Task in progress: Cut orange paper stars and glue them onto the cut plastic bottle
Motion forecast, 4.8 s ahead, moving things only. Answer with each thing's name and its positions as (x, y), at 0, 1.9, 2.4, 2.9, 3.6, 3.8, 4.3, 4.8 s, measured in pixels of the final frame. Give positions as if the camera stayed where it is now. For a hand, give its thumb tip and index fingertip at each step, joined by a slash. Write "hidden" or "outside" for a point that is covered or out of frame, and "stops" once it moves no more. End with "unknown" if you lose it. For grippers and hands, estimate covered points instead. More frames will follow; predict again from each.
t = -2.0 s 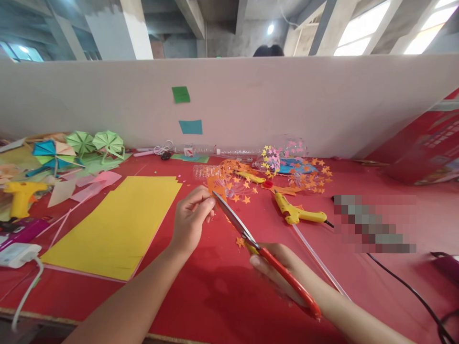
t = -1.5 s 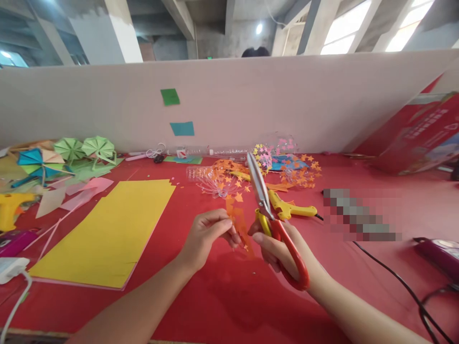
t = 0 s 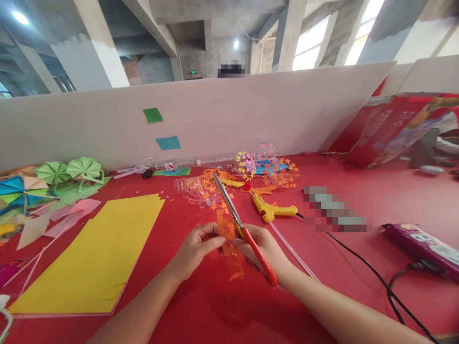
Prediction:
red and yellow handled scissors: (242, 229) (205, 225) (205, 225) (205, 225) (188, 219) (182, 220) (153, 218) (164, 233)
orange paper scrap with star cutouts: (229, 243) (175, 220) stops
orange paper strip: hidden hidden hidden hidden hidden (225, 227) (168, 305) (172, 308)
orange paper strip: hidden hidden hidden hidden hidden hidden (193, 267) (202, 235)
right hand: (233, 246)/(242, 248) (220, 231)/(220, 235) (267, 193)/(269, 192) unknown

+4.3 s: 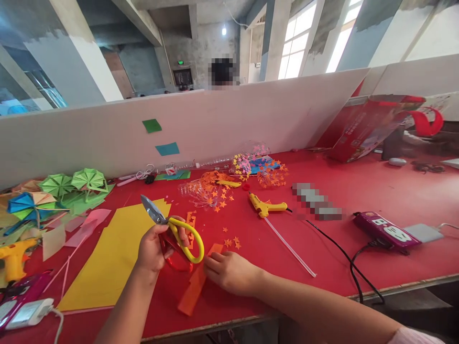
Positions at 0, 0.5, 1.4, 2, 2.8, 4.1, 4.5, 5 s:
red and yellow handled scissors: (171, 226) (178, 236) (199, 221) (231, 200) (249, 194) (249, 209) (247, 209) (239, 214)
orange paper strip: (193, 290) (197, 293) (197, 293) (197, 293) (197, 293) (224, 235) (219, 239) (225, 232)
left hand: (170, 228)/(185, 213) (179, 236)/(186, 232) (207, 219)/(207, 219) (209, 256)/(207, 245) (198, 239)/(198, 241) (212, 260)/(215, 250) (222, 229)/(223, 223) (230, 229)/(233, 236)
right hand: (209, 272)/(209, 274) (240, 239)/(228, 235) (220, 238)/(212, 230) (243, 216)/(239, 210) (247, 208)/(248, 203) (235, 218)/(243, 215) (230, 218)/(239, 217) (227, 222)/(236, 222)

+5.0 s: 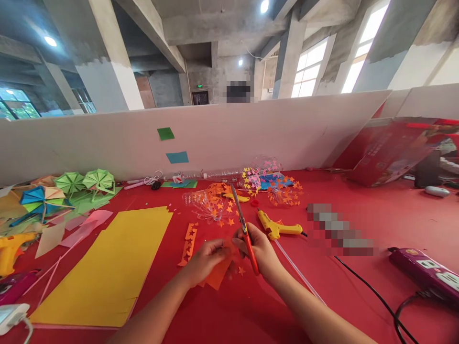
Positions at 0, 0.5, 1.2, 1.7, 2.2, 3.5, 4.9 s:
red and yellow handled scissors: (245, 231) (246, 231) (245, 259) (246, 263) (247, 262) (248, 255) (246, 259)
orange paper strip: (228, 251) (215, 254) (203, 250) (205, 248) (205, 249) (208, 245) (202, 255)
left hand: (234, 248)/(237, 258) (221, 236)/(223, 243) (210, 232)/(213, 238) (213, 234)/(216, 243) (213, 234)/(215, 243) (216, 227)/(219, 233) (208, 228)/(205, 246)
right hand: (231, 239)/(242, 240) (230, 239)/(243, 241) (234, 272)/(255, 276) (234, 276)/(256, 283) (233, 275)/(258, 283) (234, 264)/(258, 271) (233, 272)/(255, 278)

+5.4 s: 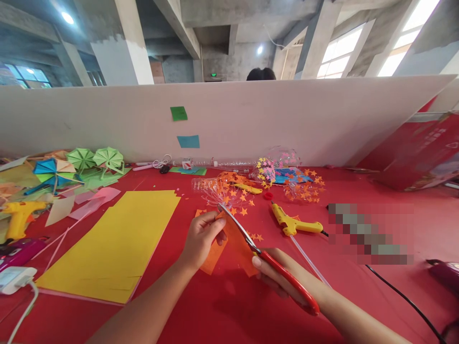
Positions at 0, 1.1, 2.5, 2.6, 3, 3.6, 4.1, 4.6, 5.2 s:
orange paper strip: (240, 247) (245, 251) (244, 253) (231, 245) (212, 234) (213, 238) (213, 238) (212, 232) (206, 218)
left hand: (224, 219)/(224, 233) (224, 219)/(221, 238) (224, 219)/(224, 235) (221, 217)/(223, 227) (218, 209)/(219, 220) (221, 212)/(223, 219) (222, 212)/(223, 218) (213, 204)/(221, 212) (224, 217)/(237, 228)
right hand: (246, 258)/(266, 278) (247, 264)/(273, 285) (245, 263)/(275, 283) (245, 261)/(274, 281) (245, 261)/(272, 278) (248, 254)/(268, 277) (249, 252)/(270, 278) (254, 247)/(268, 275) (257, 247)/(265, 274)

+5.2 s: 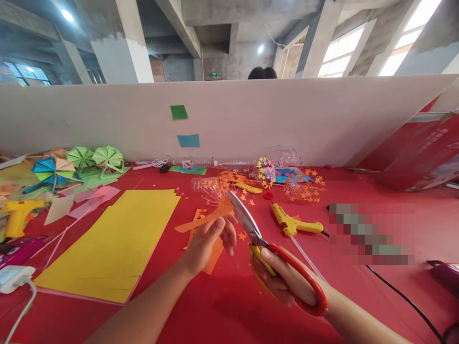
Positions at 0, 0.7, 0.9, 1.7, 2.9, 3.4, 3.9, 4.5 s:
red and yellow handled scissors: (263, 245) (260, 248) (260, 250) (257, 253) stops
orange paper strip: (206, 218) (223, 243) (206, 240) (197, 214) (189, 219) stops
left hand: (224, 216)/(237, 228) (248, 237)/(232, 231) (230, 219)/(229, 228) (222, 215)/(220, 214) (215, 212)/(216, 230) (214, 212)/(216, 231) (214, 212)/(216, 231) (212, 210)/(217, 228)
right hand: (257, 246)/(265, 274) (246, 254)/(273, 277) (244, 256)/(269, 277) (241, 264)/(268, 272) (244, 262)/(266, 283) (244, 261)/(269, 282) (243, 262)/(270, 282) (243, 266)/(272, 280)

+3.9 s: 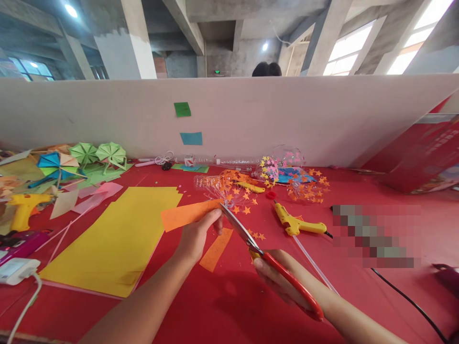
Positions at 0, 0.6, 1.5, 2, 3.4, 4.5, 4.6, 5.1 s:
orange paper strip: (190, 214) (189, 217) (200, 235) (203, 236) (193, 203) (201, 224) (200, 223) (199, 191)
left hand: (217, 210)/(219, 229) (215, 208)/(220, 226) (221, 214)/(224, 236) (222, 215)/(228, 237) (213, 207)/(218, 220) (220, 216)/(227, 228) (219, 215)/(226, 228) (212, 205)/(213, 214)

